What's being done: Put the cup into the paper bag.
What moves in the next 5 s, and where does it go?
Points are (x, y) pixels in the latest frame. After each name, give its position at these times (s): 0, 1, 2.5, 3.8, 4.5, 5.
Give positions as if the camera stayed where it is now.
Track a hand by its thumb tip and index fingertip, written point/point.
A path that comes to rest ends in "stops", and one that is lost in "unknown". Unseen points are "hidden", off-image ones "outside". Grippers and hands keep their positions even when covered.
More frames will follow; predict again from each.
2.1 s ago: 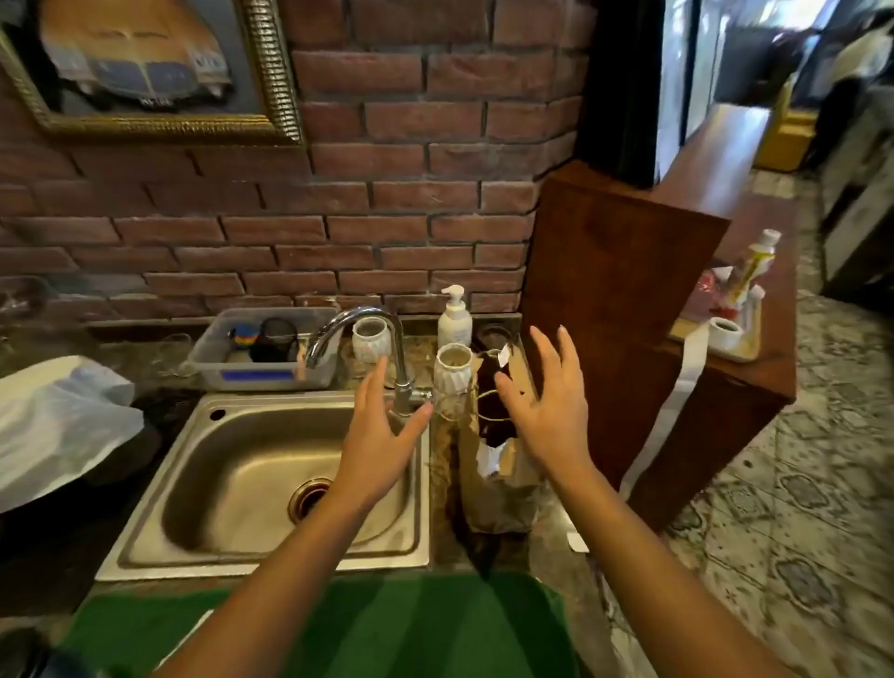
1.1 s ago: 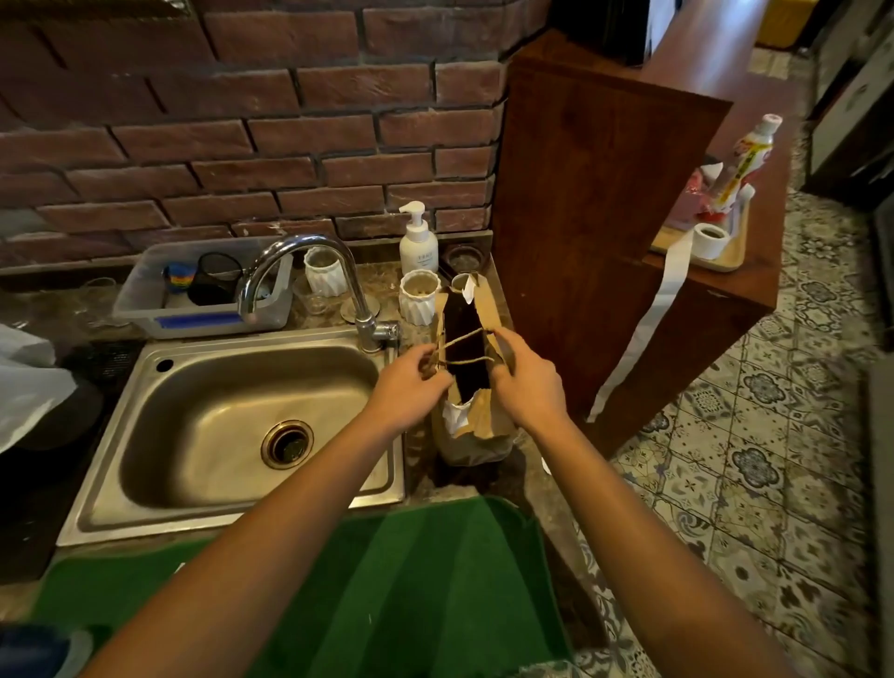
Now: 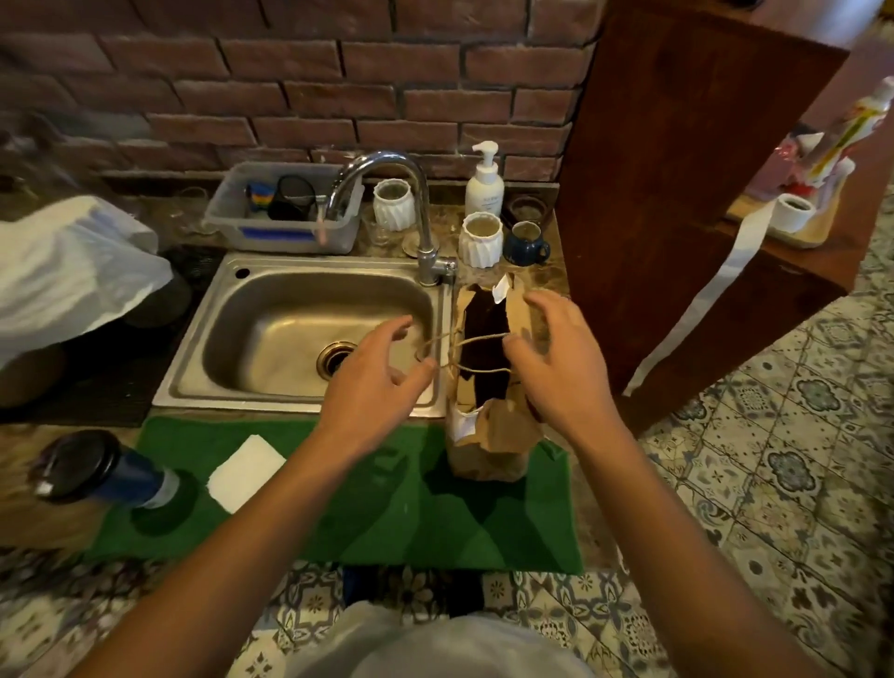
brown paper bag: (490, 384) (553, 381) (553, 381) (492, 408) (494, 401) (494, 399)
blue cup with black lid: (109, 472) (109, 472) (205, 329) (537, 276) (500, 354) (489, 355)
left hand: (434, 355)/(411, 310) outside (53, 334)/(112, 266) (456, 374)/(437, 309) (440, 373)/(437, 303) (441, 368)/(444, 297)
right hand: (507, 331)/(528, 288) (23, 471)/(65, 413) (131, 357)/(192, 260) (538, 279)/(579, 233) (480, 376)/(505, 316) (461, 372)/(492, 328)

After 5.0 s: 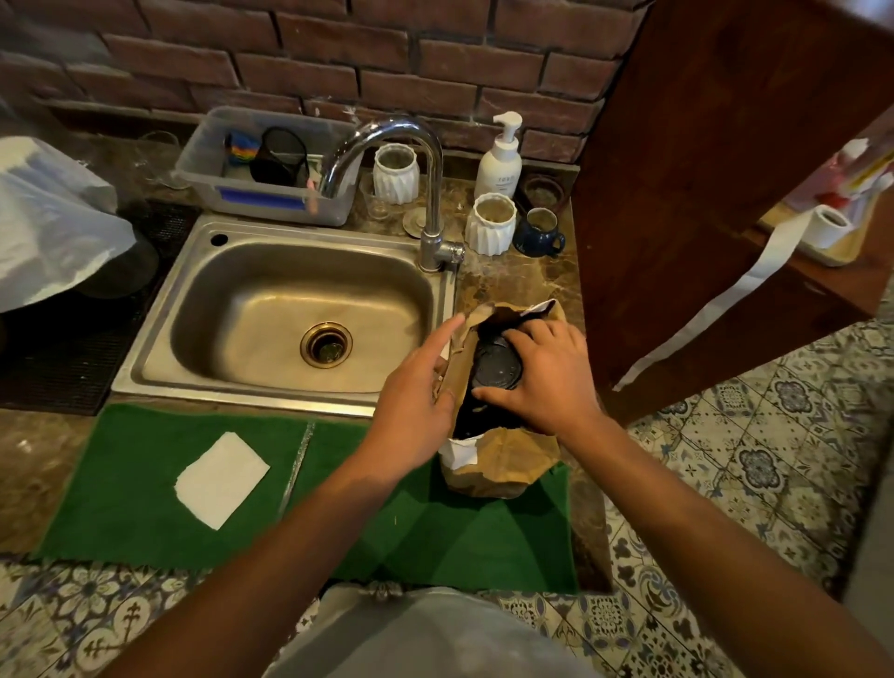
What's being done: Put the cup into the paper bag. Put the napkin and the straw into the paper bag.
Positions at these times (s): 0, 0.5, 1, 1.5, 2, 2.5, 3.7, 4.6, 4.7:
white napkin: (221, 479) (221, 479) (221, 479) (221, 479) (224, 476) (227, 469) (468, 374) (495, 328) (493, 341)
wrapped straw: (295, 470) (295, 470) (295, 470) (295, 470) (288, 497) (293, 474) (537, 385) (550, 298) (542, 334)
left hand: (452, 389)/(462, 310) (459, 381)/(448, 308) (377, 377)/(378, 329) (173, 465)/(146, 426) (203, 480)/(172, 441) (196, 467)/(196, 464) (447, 356)/(453, 344) (482, 364)/(458, 303) (472, 363)/(453, 299)
right hand: (471, 390)/(506, 339) (489, 387)/(510, 340) (396, 343)/(401, 310) (231, 462)/(252, 403) (267, 488)/(279, 458) (277, 461)/(281, 469) (528, 320)/(487, 378) (532, 312)/(521, 328) (527, 331)/(534, 360)

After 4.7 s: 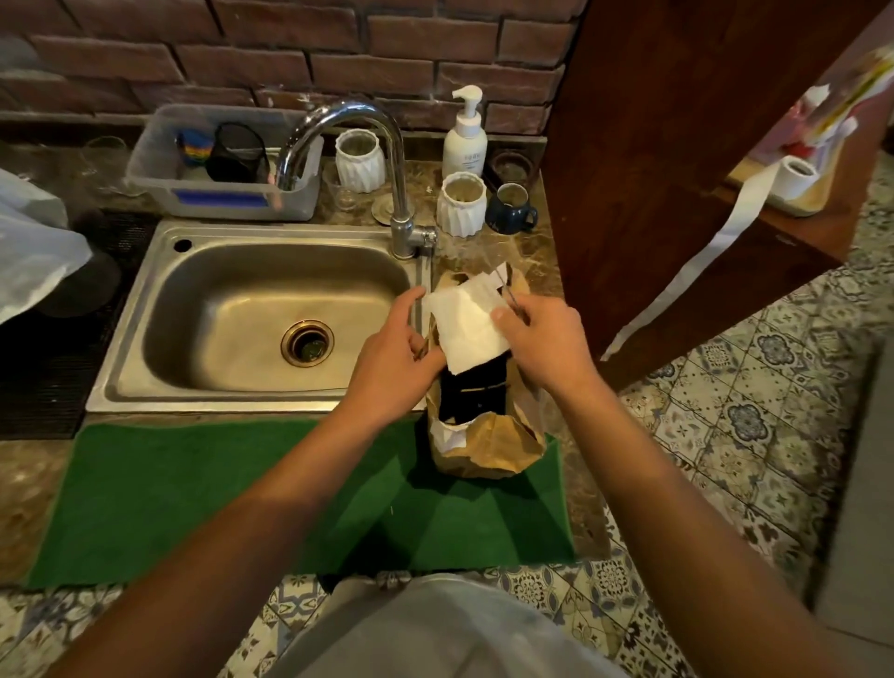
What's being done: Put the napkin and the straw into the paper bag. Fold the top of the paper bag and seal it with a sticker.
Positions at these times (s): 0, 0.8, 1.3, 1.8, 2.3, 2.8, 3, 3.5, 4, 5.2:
brown paper bag: (485, 391) (490, 389) (493, 382) (487, 388) (485, 385) (488, 382) (494, 380) (494, 380) (505, 377) (508, 370)
white napkin: (468, 322) (473, 347) (471, 340) (471, 340) (471, 340) (471, 340) (471, 340) (471, 340) hidden hidden
wrapped straw: (518, 310) (502, 316) (555, 240) (511, 314) hidden hidden hidden hidden hidden hidden
left hand: (449, 346)/(425, 282) (445, 351)/(429, 281) (457, 340)/(428, 281) (448, 341)/(422, 285) (444, 340)/(418, 285) (438, 344)/(424, 285) (434, 345)/(426, 283) (448, 349)/(430, 297) (480, 367)/(450, 309) (439, 349)/(454, 310)
right hand: (502, 309)/(511, 337) (486, 314)/(509, 284) (548, 261)/(527, 276) (476, 336)/(485, 346) (512, 317)/(508, 320) (517, 351)/(543, 312) (545, 338)/(559, 329) (545, 332)/(543, 323) (527, 334)/(528, 325) (571, 385)/(567, 334)

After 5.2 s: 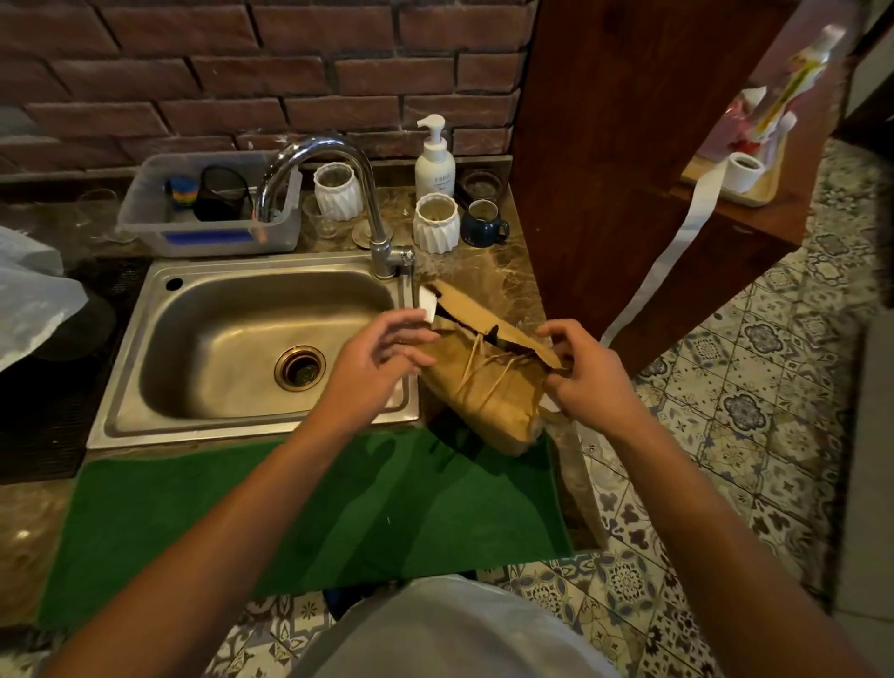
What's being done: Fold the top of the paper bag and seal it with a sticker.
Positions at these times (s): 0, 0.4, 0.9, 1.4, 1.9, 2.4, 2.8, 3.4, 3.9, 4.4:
brown paper bag: (486, 370) (461, 425) (455, 424) (456, 419) (450, 425) (436, 445) (436, 445) (442, 438) (439, 440) (430, 445)
left hand: (414, 353)/(425, 316) (433, 381)/(402, 310) (409, 376)/(390, 320) (409, 392)/(388, 317) (396, 386)/(385, 332) (385, 392)/(375, 362) (386, 393)/(371, 344) (375, 393)/(374, 370) (375, 390)/(380, 349) (383, 388)/(390, 363)
right hand: (543, 378)/(534, 331) (526, 397)/(497, 341) (520, 416)/(545, 339) (519, 379)/(531, 363) (513, 378)/(517, 354) (509, 396)/(499, 362) (499, 385)/(493, 354) (512, 358)/(501, 351) (508, 359)/(496, 352) (489, 387)/(475, 354)

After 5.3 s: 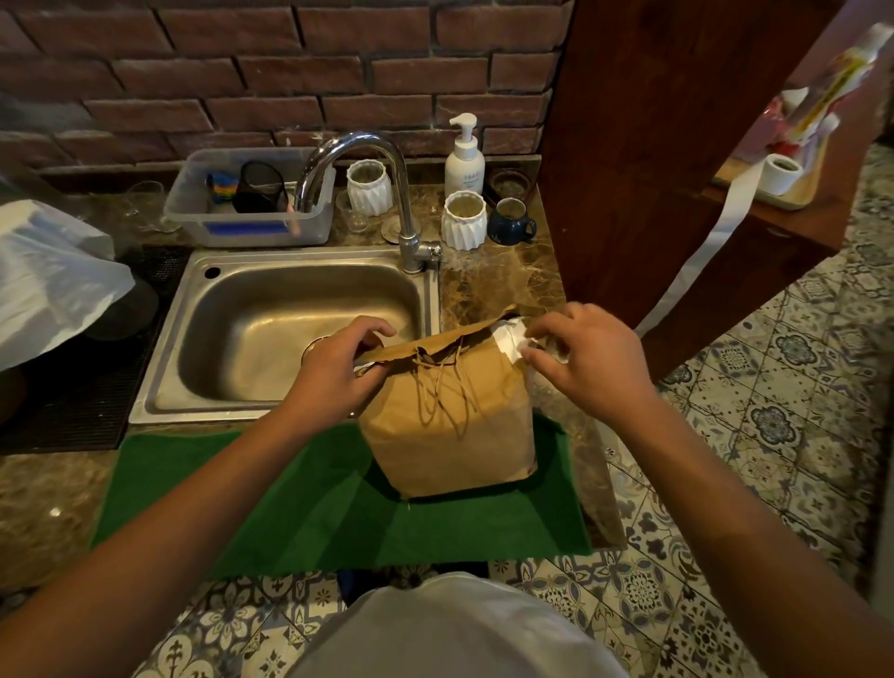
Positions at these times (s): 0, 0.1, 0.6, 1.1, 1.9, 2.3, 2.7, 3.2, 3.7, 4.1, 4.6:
brown paper bag: (450, 410) (446, 411) (440, 412) (443, 411) (443, 420) (444, 429) (444, 426) (439, 436) stops
left hand: (394, 368)/(396, 334) (397, 371)/(401, 334) (396, 380)/(393, 337) (397, 372)/(403, 340) (396, 392)/(405, 357) (384, 421)/(390, 366) (369, 394)/(382, 372) (374, 396)/(389, 370) (426, 408)/(406, 419) (414, 396)/(412, 410) (436, 399)/(425, 407)
right hand: (521, 347)/(525, 324) (514, 339)/(511, 304) (502, 345)/(503, 335) (503, 354)/(512, 345) (504, 381)/(499, 317) (512, 372)/(505, 363) (515, 379)/(496, 360) (484, 403)/(486, 406) (475, 398)/(468, 392) (495, 406)/(511, 405) (469, 400)/(472, 383)

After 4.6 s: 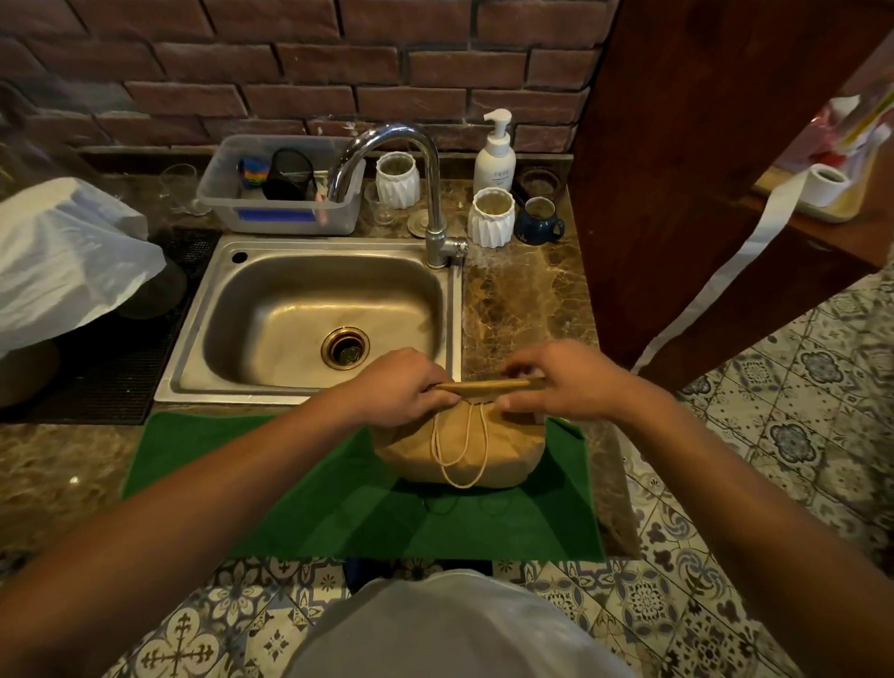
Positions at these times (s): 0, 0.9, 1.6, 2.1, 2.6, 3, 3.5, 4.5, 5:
brown paper bag: (461, 435) (464, 434) (482, 420) (483, 418) (477, 427) (469, 432) stops
small white sticker: hidden hidden (610, 395) (608, 391) (487, 392) (460, 392) stops
left hand: (460, 397)/(448, 404) (462, 398)/(441, 413) (447, 376)/(426, 397) (447, 374)/(420, 395) (446, 370)/(423, 390) (439, 374)/(425, 396) (467, 379)/(450, 391) (463, 381)/(456, 382) (466, 379)/(452, 383)
right hand: (493, 400)/(496, 383) (521, 381)/(524, 386) (626, 362)/(638, 369) (616, 390)/(619, 403) (491, 382)/(489, 378) (459, 384)/(460, 378) (461, 381)/(462, 378) (460, 375)/(484, 372) (458, 377)/(479, 380)

